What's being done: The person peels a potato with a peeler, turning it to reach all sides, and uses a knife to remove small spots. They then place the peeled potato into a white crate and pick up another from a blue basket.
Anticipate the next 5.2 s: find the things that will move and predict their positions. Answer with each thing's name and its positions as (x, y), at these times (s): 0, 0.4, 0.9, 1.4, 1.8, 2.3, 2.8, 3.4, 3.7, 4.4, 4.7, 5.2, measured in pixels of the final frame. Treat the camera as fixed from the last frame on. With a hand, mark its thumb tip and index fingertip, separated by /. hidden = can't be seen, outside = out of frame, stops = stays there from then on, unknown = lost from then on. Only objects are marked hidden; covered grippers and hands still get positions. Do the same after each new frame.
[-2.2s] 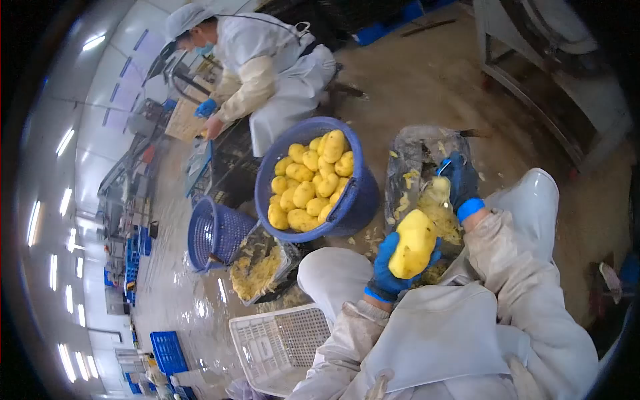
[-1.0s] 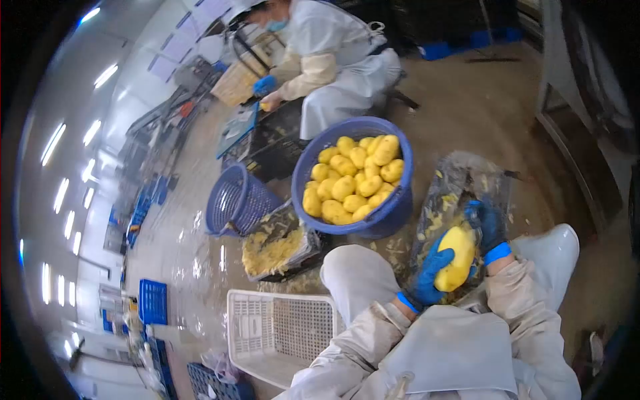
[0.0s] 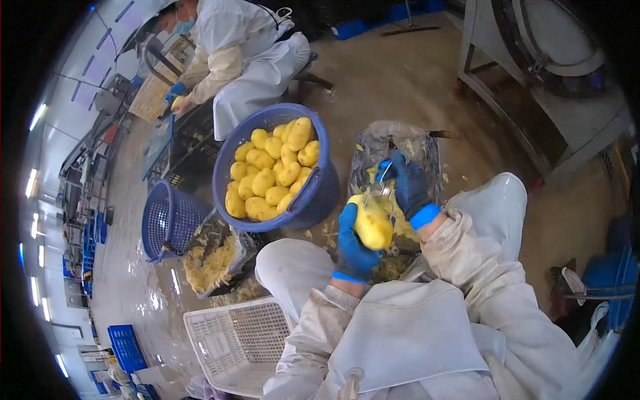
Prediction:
large yellow potato: (371, 223) (367, 226) (376, 230) (380, 226) (374, 225) (375, 227) (376, 226) (383, 229) (387, 228) (398, 211) (401, 227) (399, 237)
metal peeler with blue handle: (383, 180) (405, 171) (410, 168) (398, 174) (392, 178) (404, 170) (401, 170) (386, 178) (386, 189) (418, 191) (404, 203) (396, 214)
left hand: (347, 209)/(366, 200) (342, 208)/(369, 200) (353, 214)/(380, 203) (356, 211)/(382, 203) (354, 210)/(376, 203) (351, 206)/(380, 203) (357, 204)/(385, 201) (366, 209)/(385, 200) (374, 215)/(384, 194) (378, 224)/(385, 199) (396, 235)/(404, 214) (396, 240)/(401, 216)
right hand: (391, 156)/(381, 166) (418, 149)/(401, 155) (414, 153)/(404, 159) (412, 153)/(396, 167) (407, 155)/(394, 163) (423, 148)/(408, 156) (418, 144)/(401, 159) (417, 142)/(400, 151) (410, 146)/(399, 150) (435, 162)/(422, 169) (420, 161)/(409, 173) (400, 172)/(395, 185)

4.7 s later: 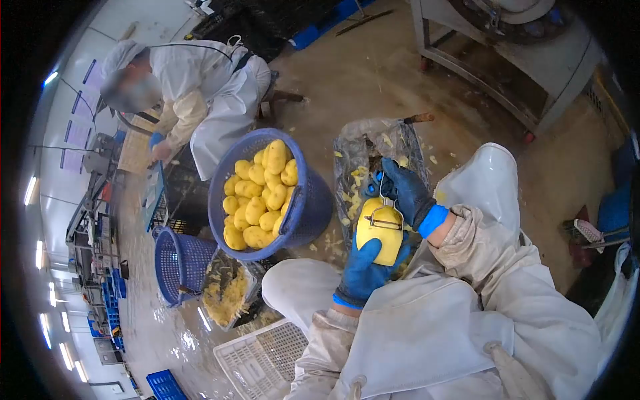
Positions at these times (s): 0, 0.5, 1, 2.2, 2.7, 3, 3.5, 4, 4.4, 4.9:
large yellow potato: (380, 231) (381, 241) (373, 237) (367, 243) (367, 244) (364, 243) (362, 242) (359, 235) (354, 234) (362, 239)
metal peeler with blue handle: (382, 205) (374, 219) (385, 190) (389, 170) (377, 177) (383, 176) (383, 176) (379, 177) (379, 179) (382, 168)
left hand: (375, 242)/(383, 216) (377, 246)/(381, 218) (378, 245)/(366, 215) (379, 259)/(354, 218) (383, 259)/(346, 218) (376, 259)/(349, 218) (356, 254)/(362, 222) (346, 244)/(360, 223) (337, 239)/(356, 222) (357, 244)/(355, 219)
right hand: (389, 158)/(380, 173) (368, 176)/(367, 190) (393, 152)/(388, 162) (402, 143)/(392, 151) (385, 148)/(379, 159) (399, 145)/(385, 155) (394, 152)/(384, 161) (383, 154)/(379, 165) (397, 153)/(377, 162) (387, 142)/(377, 150)

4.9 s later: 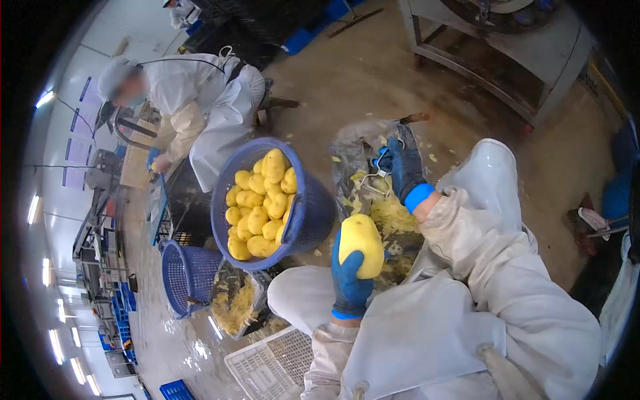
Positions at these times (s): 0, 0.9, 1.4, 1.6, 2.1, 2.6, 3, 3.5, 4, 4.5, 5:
large yellow potato: (361, 246) (362, 241) (359, 242) (358, 244) (358, 240) (355, 235) (352, 239) (357, 239) (270, 278) (294, 354) (294, 354)
metal peeler with blue handle: (379, 172) (370, 180) (374, 175) (380, 172) (361, 206) (364, 210) (379, 176) (382, 171) (392, 171) (376, 182) (387, 177)
left hand: (356, 251)/(354, 226) (367, 250)/(348, 222) (361, 251)/(346, 223) (354, 251)/(348, 223) (333, 241)/(354, 224) (327, 237)/(351, 218) (327, 237)/(354, 220) (331, 238)/(352, 221) (257, 286)/(256, 268) (235, 321)/(220, 322) (245, 250)/(226, 247)
right hand: (382, 145)/(373, 155) (383, 152)/(374, 166) (383, 148)/(371, 160) (382, 148)/(376, 159) (377, 164)/(367, 175) (373, 170)/(364, 187) (391, 149)/(381, 162) (396, 142)/(385, 148) (388, 147)/(388, 158) (371, 167)/(376, 173) (387, 150)/(385, 160)

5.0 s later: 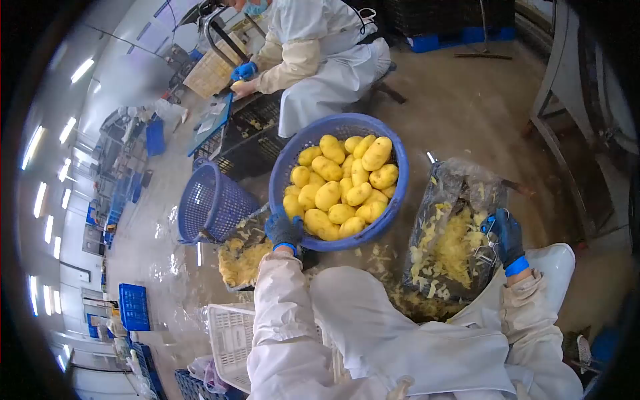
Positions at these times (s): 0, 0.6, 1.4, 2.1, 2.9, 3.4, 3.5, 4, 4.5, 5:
oblong yellow potato: (293, 206) (303, 206) (461, 290) (459, 288) (455, 281) (458, 293) (456, 293) (458, 287) (458, 293) (459, 294)
metal peeler with blue handle: (487, 233) (495, 229) (509, 228) (469, 253) (487, 250) (465, 276) (482, 235) (468, 264) (478, 242) (499, 226)
left hand: (301, 219)/(280, 205) (291, 210)/(297, 194) (449, 270)/(474, 270) (468, 308)/(459, 265) (443, 267)/(459, 264) (446, 268)/(469, 270) (444, 269)/(470, 273) (444, 268)/(468, 267) (457, 282)/(464, 268) (448, 272)/(470, 270)
right hand: (500, 210)/(492, 217) (502, 204)/(492, 206) (531, 206)/(518, 210) (489, 229)/(477, 234) (506, 233)/(490, 234) (487, 239)/(471, 245) (501, 218)/(491, 221) (487, 235)/(476, 239) (503, 218)/(490, 217) (511, 207)/(504, 206)

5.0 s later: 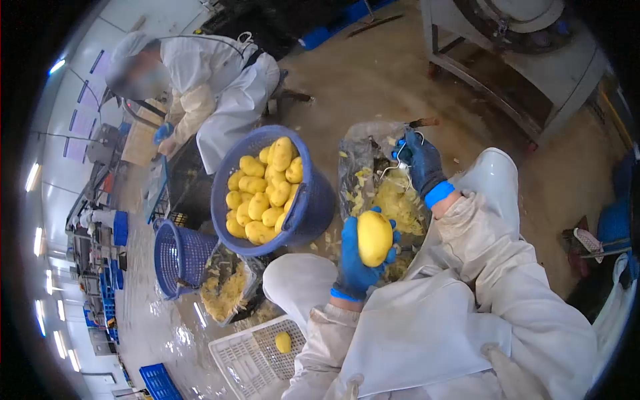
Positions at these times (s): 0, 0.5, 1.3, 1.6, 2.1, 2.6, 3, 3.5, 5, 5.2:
oblong yellow potato: (374, 238) (369, 239) (363, 244) (360, 243) (357, 242) (360, 241) (360, 235) (351, 226) (363, 239) (362, 237)
metal peeler with blue handle: (396, 162) (383, 179) (381, 186) (381, 187) (380, 186) (381, 185) (365, 205) (362, 208) (382, 172) (379, 175)
left hand: (348, 221)/(377, 212) (381, 241)/(343, 205) (377, 248)/(330, 210) (378, 252)/(328, 216) (375, 243)/(322, 210) (378, 245)/(324, 209) (373, 244)/(327, 211) (327, 219)/(346, 205) (342, 217)/(367, 213) (340, 220)/(366, 210)
right hand: (398, 139)/(394, 143) (389, 156)/(382, 163) (393, 155)/(383, 161) (396, 157)/(384, 163) (390, 157)/(379, 165) (386, 163)/(372, 170) (380, 163)/(364, 176) (370, 176)/(359, 183) (393, 142)/(382, 151) (388, 150)/(382, 156)

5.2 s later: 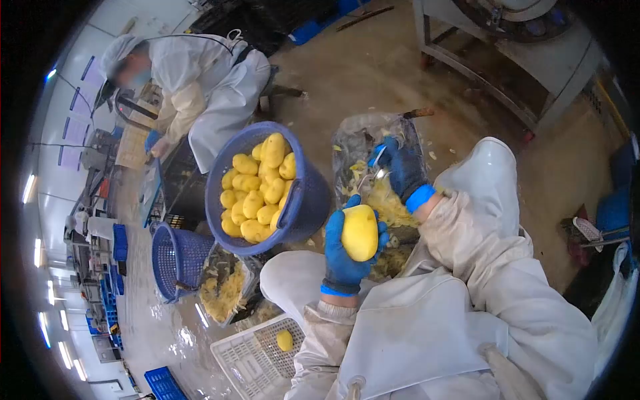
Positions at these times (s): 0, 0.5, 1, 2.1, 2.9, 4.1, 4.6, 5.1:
oblong yellow potato: (359, 233) (367, 228) (362, 231) (353, 234) (360, 233) (362, 232) (356, 227) (343, 223)
metal peeler with blue handle: (374, 168) (364, 186) (365, 212) (375, 170) (377, 169) (370, 181) (383, 179) (384, 175)
left hand: (335, 215)/(361, 205) (342, 211)/(358, 197) (337, 217)/(358, 205) (329, 220)/(351, 208) (336, 218)/(369, 210) (369, 235)/(344, 207) (334, 215)/(345, 202) (322, 216)/(326, 200)
right hand: (383, 141)/(377, 149) (380, 150)/(372, 160) (369, 167)/(363, 184) (388, 145)/(374, 152) (389, 142)/(378, 152) (383, 151)/(371, 162) (390, 153)/(376, 167) (397, 150)/(382, 161)

